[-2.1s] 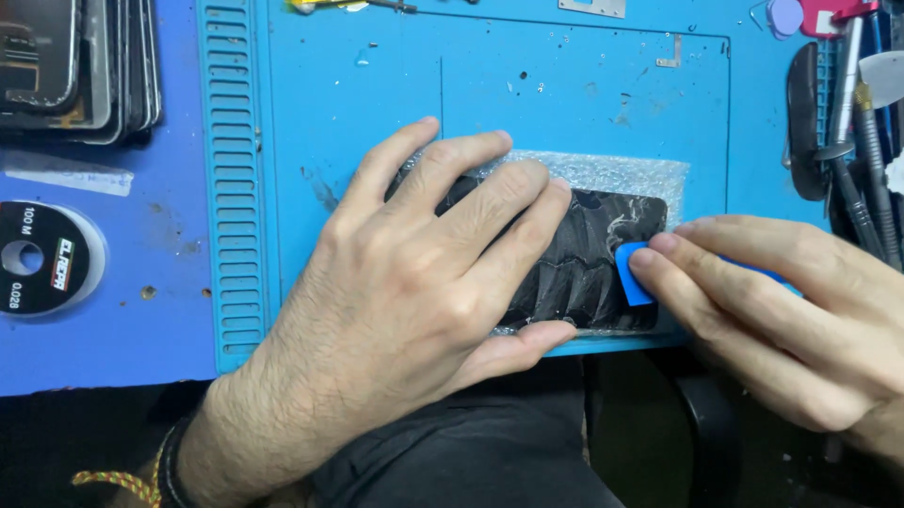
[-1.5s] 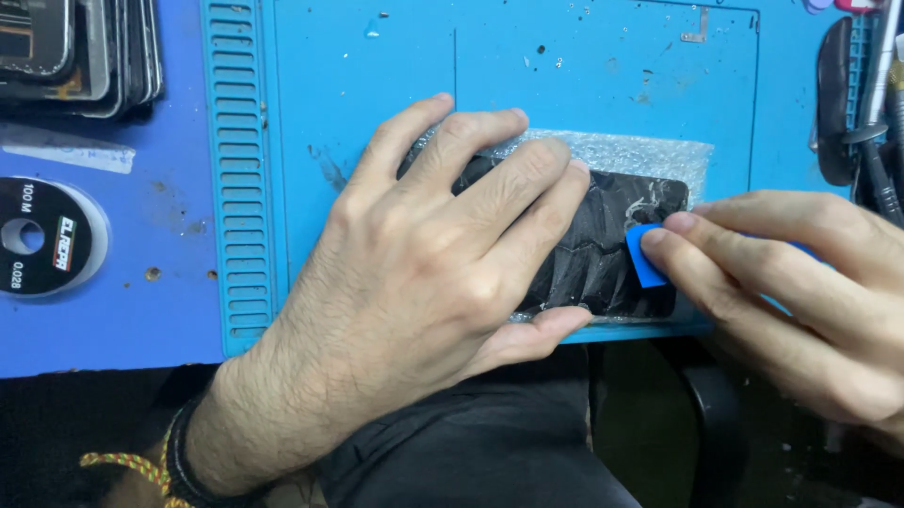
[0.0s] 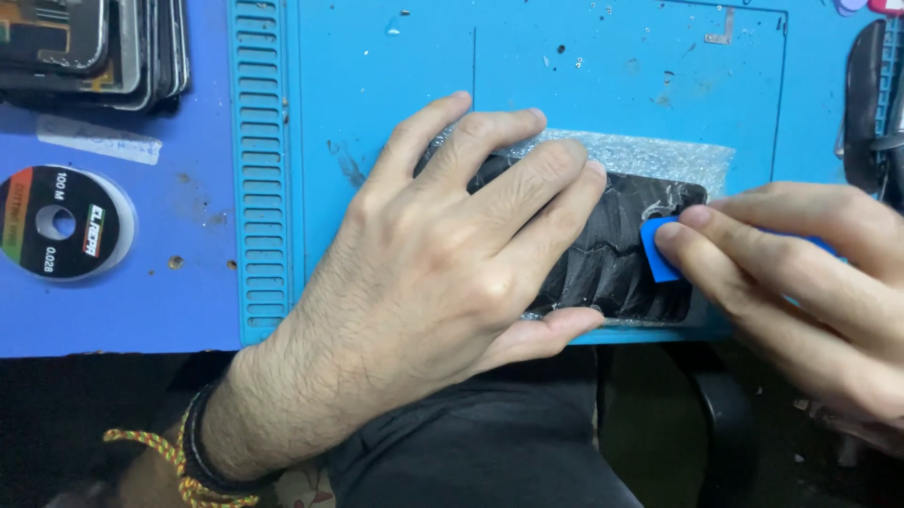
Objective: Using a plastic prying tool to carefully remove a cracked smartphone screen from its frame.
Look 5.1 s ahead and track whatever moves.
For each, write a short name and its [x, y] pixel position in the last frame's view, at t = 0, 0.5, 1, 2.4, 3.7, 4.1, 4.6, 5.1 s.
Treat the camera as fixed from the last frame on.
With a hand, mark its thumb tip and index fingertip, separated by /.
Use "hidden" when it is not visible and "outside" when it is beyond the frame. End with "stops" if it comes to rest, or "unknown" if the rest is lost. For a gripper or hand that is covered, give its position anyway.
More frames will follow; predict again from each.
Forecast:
blue plastic prying tool: [657, 253] [656, 253] [657, 255] [651, 255] [661, 263] [652, 259] [849, 330] [682, 286]
right hand: [752, 303]/[673, 223] [740, 299]/[670, 231] [738, 296]/[672, 232] [737, 290]/[673, 226] [734, 285]/[670, 229] [719, 280]/[663, 226] [790, 263]/[778, 222] [734, 333]/[688, 271]

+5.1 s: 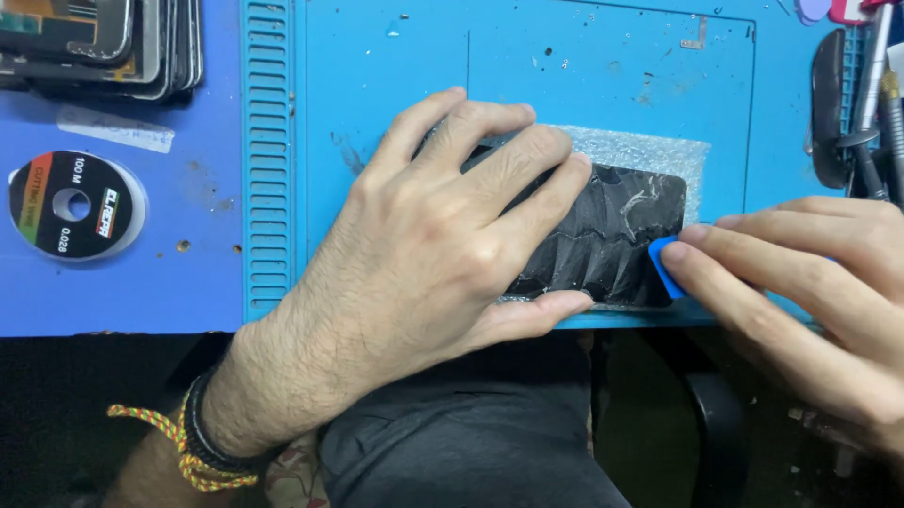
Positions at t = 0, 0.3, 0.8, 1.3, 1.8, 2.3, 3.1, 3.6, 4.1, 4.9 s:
blue plastic prying tool: [664, 268] [652, 270] [641, 267] [646, 259] [645, 260] [644, 262] [650, 272] stops
right hand: [713, 312]/[668, 251] [714, 322]/[658, 244] [712, 310]/[651, 246] [715, 299]/[652, 239] [729, 294]/[658, 237] [724, 302]/[652, 243] [725, 312]/[653, 251] stops

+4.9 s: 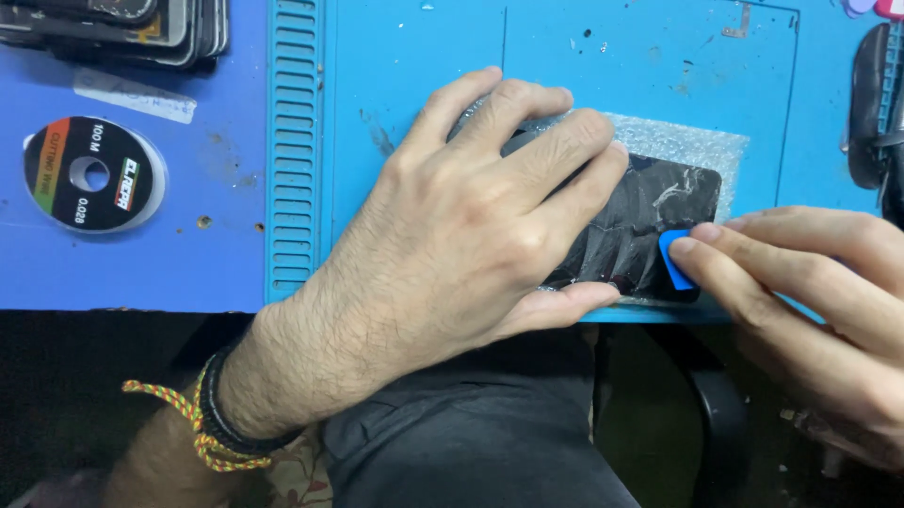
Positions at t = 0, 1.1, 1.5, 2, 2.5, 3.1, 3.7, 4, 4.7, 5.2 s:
blue plastic prying tool: [672, 261] [667, 245] [672, 252] [664, 256] [665, 251] [667, 257] [661, 246] [665, 254] [652, 253] [656, 245]
right hand: [749, 306]/[681, 236] [741, 298]/[674, 231] [747, 308]/[677, 231] [737, 299]/[672, 231] [746, 296]/[678, 228] [732, 302]/[669, 234] [741, 299]/[676, 223] [748, 299]/[680, 231] [728, 292]/[666, 225] [726, 294]/[666, 225]

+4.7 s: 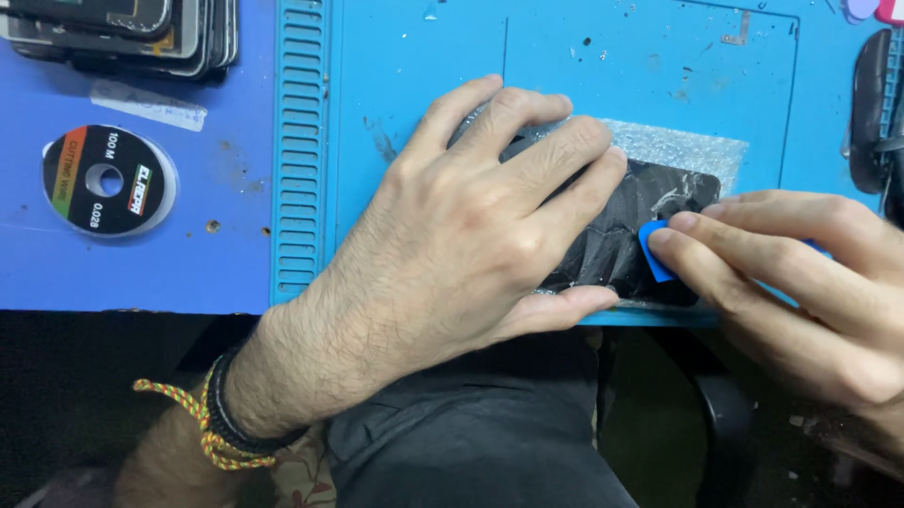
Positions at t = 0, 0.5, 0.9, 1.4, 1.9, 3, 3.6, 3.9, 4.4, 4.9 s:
blue plastic prying tool: [653, 253] [656, 245] [670, 256] [676, 253] [665, 254] [890, 212] [864, 211] [798, 219] [705, 240] [757, 204]
left hand: [599, 303]/[603, 160] [598, 301]/[599, 161] [605, 306]/[610, 157] [606, 303]/[606, 159] [601, 306]/[604, 165] [633, 308]/[661, 162] [631, 301]/[654, 153] [634, 301]/[650, 155] [619, 288]/[641, 141] [617, 290]/[638, 142]
right hand: [729, 292]/[667, 225] [727, 293]/[666, 225] [739, 300]/[668, 222] [743, 296]/[680, 231] [745, 296]/[679, 231] [867, 214]/[881, 197] [813, 205]/[848, 174] [788, 225]/[813, 191] [764, 279]/[710, 226] [765, 277]/[694, 234]

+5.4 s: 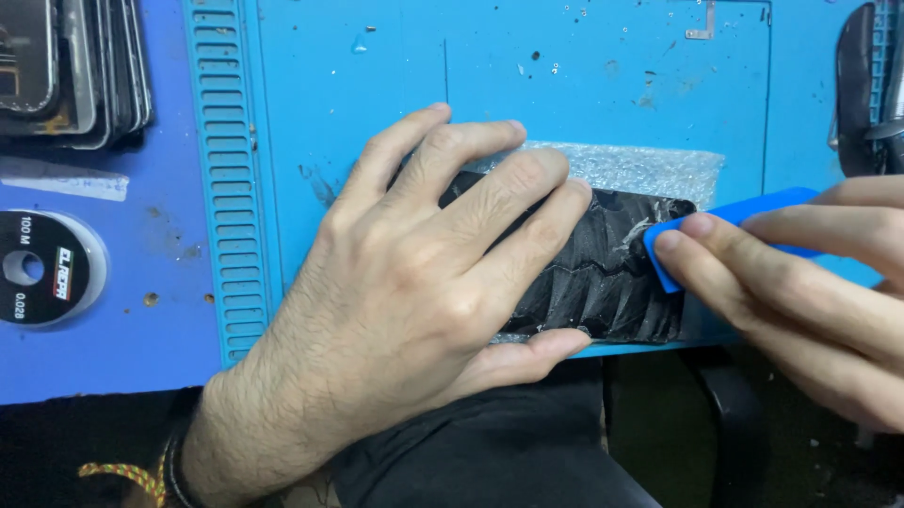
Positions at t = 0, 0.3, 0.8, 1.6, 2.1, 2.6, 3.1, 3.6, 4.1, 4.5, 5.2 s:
right hand: [760, 297]/[653, 247] [756, 306]/[648, 251] [761, 307]/[661, 248] [760, 297]/[671, 255] [768, 303]/[670, 251] [762, 309]/[656, 243] [758, 298]/[659, 245] [756, 299]/[661, 248] [753, 302]/[669, 253] [758, 302]/[663, 247] [742, 295]/[661, 241]

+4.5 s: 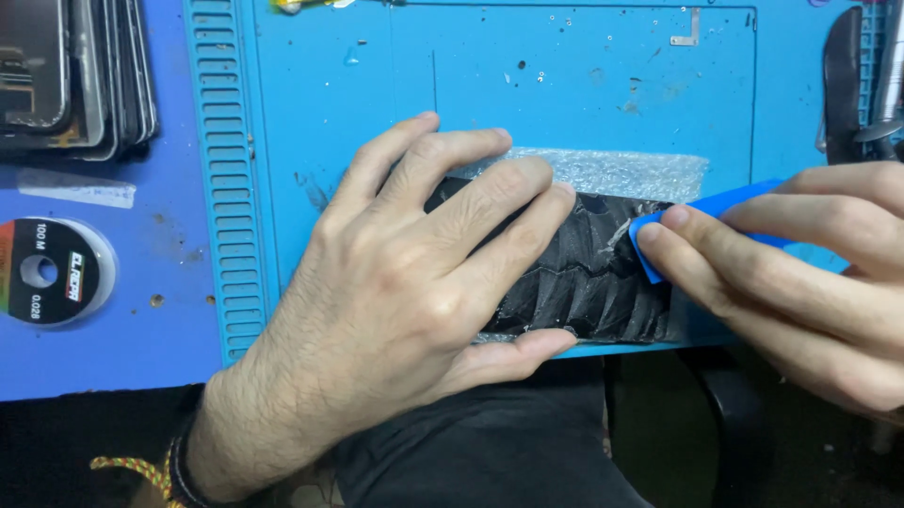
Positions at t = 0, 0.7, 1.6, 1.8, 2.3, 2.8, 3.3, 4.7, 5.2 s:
blue plastic prying tool: [710, 210] [716, 214] [695, 258] [719, 240] [727, 228] [764, 241] [762, 195] [689, 222] [694, 223]
left hand: [552, 348]/[557, 193] [561, 347]/[559, 191] [554, 358]/[546, 232] [558, 354]/[548, 220] [570, 354]/[572, 202] [580, 376]/[578, 212] [529, 347]/[539, 173] [520, 367]/[513, 214] [518, 369]/[509, 216]
right hand: [743, 294]/[647, 240] [727, 287]/[644, 234] [691, 322]/[669, 271] [714, 321]/[682, 254] [719, 305]/[691, 228] [753, 319]/[722, 234] [747, 273]/[692, 205] [718, 316]/[627, 243] [715, 310]/[640, 263]

